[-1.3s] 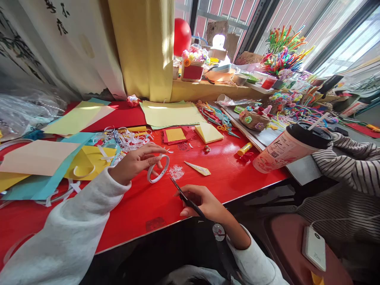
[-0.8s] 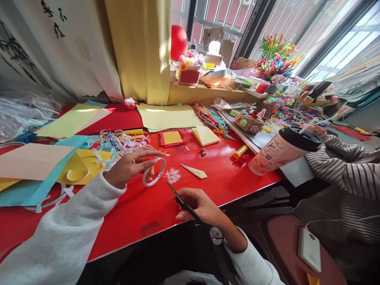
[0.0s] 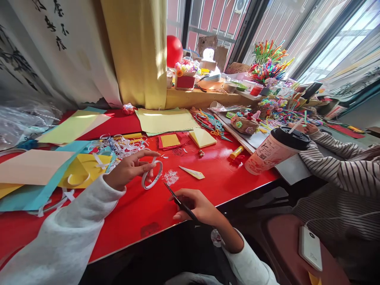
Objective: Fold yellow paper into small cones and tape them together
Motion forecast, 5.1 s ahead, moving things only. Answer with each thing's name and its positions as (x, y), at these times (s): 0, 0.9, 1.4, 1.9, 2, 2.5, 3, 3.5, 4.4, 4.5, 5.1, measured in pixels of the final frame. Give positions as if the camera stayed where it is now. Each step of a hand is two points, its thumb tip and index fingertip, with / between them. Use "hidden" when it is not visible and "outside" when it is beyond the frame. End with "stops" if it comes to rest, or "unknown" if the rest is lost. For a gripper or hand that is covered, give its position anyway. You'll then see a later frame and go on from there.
black-handled scissors: (179, 203) (220, 168) (226, 170) (227, 170) (227, 170) (227, 170) (227, 170) (222, 171) (205, 181) (202, 187) (184, 182)
pale yellow paper cone: (194, 173) (194, 173) (194, 173) (194, 173) (194, 173) (204, 169) (187, 174) (182, 177) stops
left hand: (155, 165)/(159, 155) (153, 162)/(157, 154) (152, 161)/(156, 151) (153, 160)/(156, 155) (152, 161)/(156, 156) (153, 161)/(156, 156) (152, 161)/(156, 156) (153, 162)/(158, 156) (158, 170)/(163, 159) (159, 171)/(165, 160) (164, 175)/(170, 164)
right hand: (173, 221)/(170, 203) (214, 175)/(220, 163) (227, 175)/(229, 167) (210, 179)/(206, 176) (203, 180)/(201, 170) (204, 172)/(204, 166) (196, 173)/(191, 166) (222, 175)/(221, 168) (205, 195)/(194, 177) (201, 202)/(189, 179) (182, 196)/(181, 188)

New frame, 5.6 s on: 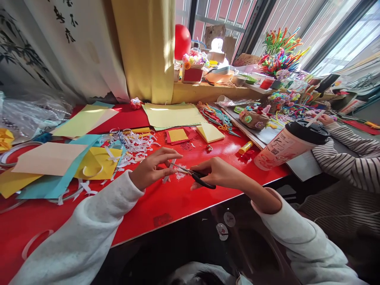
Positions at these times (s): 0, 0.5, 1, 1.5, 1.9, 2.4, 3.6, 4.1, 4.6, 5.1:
black-handled scissors: (195, 176) (194, 173) (219, 160) (224, 165) (227, 163) stops
thin white tape roll: (169, 170) (169, 170) (161, 158) (153, 170) stops
left hand: (176, 170)/(182, 159) (174, 168)/(181, 156) (167, 159)/(171, 142) (164, 150)/(164, 141) (172, 162)/(177, 146) (189, 172)/(187, 165) (195, 172)/(195, 172) (197, 170)/(196, 173) (192, 169)/(194, 171) (191, 170)/(193, 172)
right hand: (192, 189)/(193, 183) (190, 187)/(196, 183) (215, 170)/(212, 153) (226, 160)/(225, 155) (183, 158)/(181, 161) (205, 162)/(208, 167) (198, 168)/(198, 169) (198, 166)/(199, 168) (197, 168)/(198, 169) (196, 169)/(201, 171)

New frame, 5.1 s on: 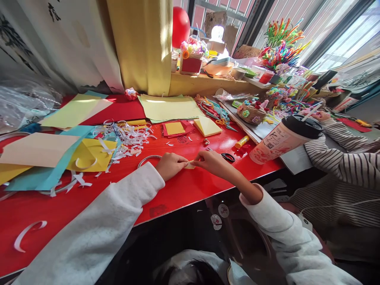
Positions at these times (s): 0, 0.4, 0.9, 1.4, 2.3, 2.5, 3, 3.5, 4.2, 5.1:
thin white tape roll: (150, 163) (150, 163) (150, 163) (150, 163) (150, 163) (150, 163) (150, 163) (152, 168) (168, 158) (174, 156)
pale yellow paper cone: (189, 165) (188, 165) (189, 159) (191, 161) (186, 150) (185, 151) (183, 154) (189, 160) stops
left hand: (188, 163)/(190, 165) (187, 163)/(190, 164) (187, 157)/(188, 159) (189, 157)/(188, 159) (185, 150)/(183, 152) (185, 150)/(183, 153) (187, 153)/(181, 157) (160, 164)/(165, 163) (170, 157)/(171, 156) (177, 160)/(183, 147)
right hand: (192, 162)/(197, 164) (190, 163)/(201, 163) (191, 157)/(190, 161) (193, 159)/(190, 162) (186, 158)/(183, 160) (189, 157)/(183, 161) (185, 160)/(181, 164) (191, 158)/(190, 149) (227, 167)/(231, 157) (224, 219)/(219, 209)

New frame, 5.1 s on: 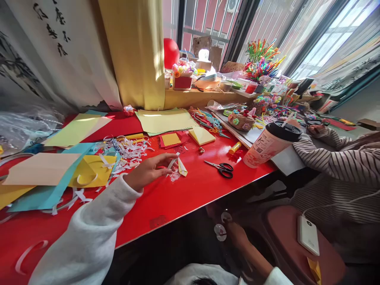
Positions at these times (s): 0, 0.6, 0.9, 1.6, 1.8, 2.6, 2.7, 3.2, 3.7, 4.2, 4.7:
black-handled scissors: (220, 168) (220, 168) (220, 168) (220, 168) (220, 168) (220, 168) (220, 168) (220, 168) (220, 168) (219, 168) (201, 175)
thin white tape roll: (170, 165) (173, 156) (170, 148) (161, 141) (158, 143) (154, 149) (154, 149) (153, 151) (156, 162) (159, 167) (155, 167)
left hand: (173, 170)/(178, 157) (173, 166)/(170, 159) (170, 159)/(169, 157) (160, 150)/(159, 144) (155, 146)/(153, 143) (159, 151)/(151, 150) (158, 150)/(149, 144) (156, 149)/(154, 145) (155, 147)/(151, 137) (158, 152)/(163, 147) (161, 153)/(166, 145)
right hand: (226, 226)/(220, 217) (215, 231)/(204, 215) (213, 231)/(203, 214) (186, 279)/(169, 262) (160, 172)/(150, 149) (158, 161)/(153, 144) (158, 160)/(152, 142) (150, 165)/(149, 137) (194, 156)/(191, 147) (222, 171)/(221, 166) (203, 186)/(193, 175)

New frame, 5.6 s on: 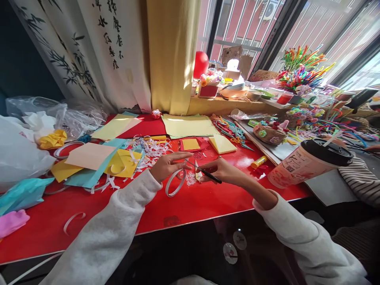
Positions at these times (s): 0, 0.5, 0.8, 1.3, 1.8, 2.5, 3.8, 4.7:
black-handled scissors: (204, 171) (204, 172) (206, 170) (222, 170) (224, 168) stops
thin white tape roll: (175, 182) (175, 184) (173, 182) (169, 177) (172, 178) (173, 169) (170, 172) (170, 172)
pale yellow paper cone: (199, 174) (199, 174) (199, 174) (199, 174) (199, 174) (194, 171) (179, 146) (181, 153)
left hand: (188, 165)/(194, 155) (188, 166)/(195, 155) (185, 163)/(191, 151) (180, 155)/(179, 134) (184, 160)/(186, 141) (181, 157)/(188, 147) (175, 147)/(176, 149) (186, 157)/(182, 156)
right hand: (200, 181)/(199, 179) (200, 181)/(200, 180) (200, 177)/(201, 177) (224, 176)/(226, 167) (187, 151)/(186, 154) (196, 180)/(200, 158) (185, 146)/(184, 147) (189, 151)/(186, 151)

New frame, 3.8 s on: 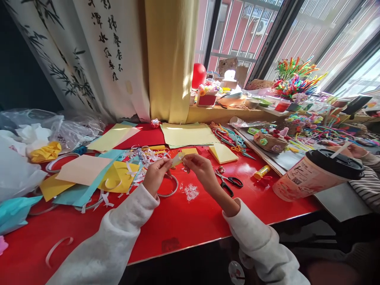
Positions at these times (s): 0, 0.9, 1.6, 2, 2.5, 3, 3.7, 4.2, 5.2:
pale yellow paper cone: (178, 160) (180, 167) (182, 169) (182, 171) (182, 169) (181, 168) (181, 168) (184, 169) (180, 173)
left hand: (174, 160)/(175, 162) (186, 170)/(182, 169) (187, 171)/(182, 168) (188, 172)/(184, 169) (186, 171)/(183, 167) (187, 171)/(183, 167) (188, 172)/(184, 168) (190, 175)/(185, 170) (181, 167)/(179, 168)
right hand: (184, 160)/(183, 160) (189, 163)/(185, 163) (187, 164)/(185, 164) (187, 164)/(185, 164) (186, 167)/(184, 163) (188, 166)/(185, 161) (187, 167)/(188, 152) (193, 160)/(184, 159) (185, 170)/(178, 174)

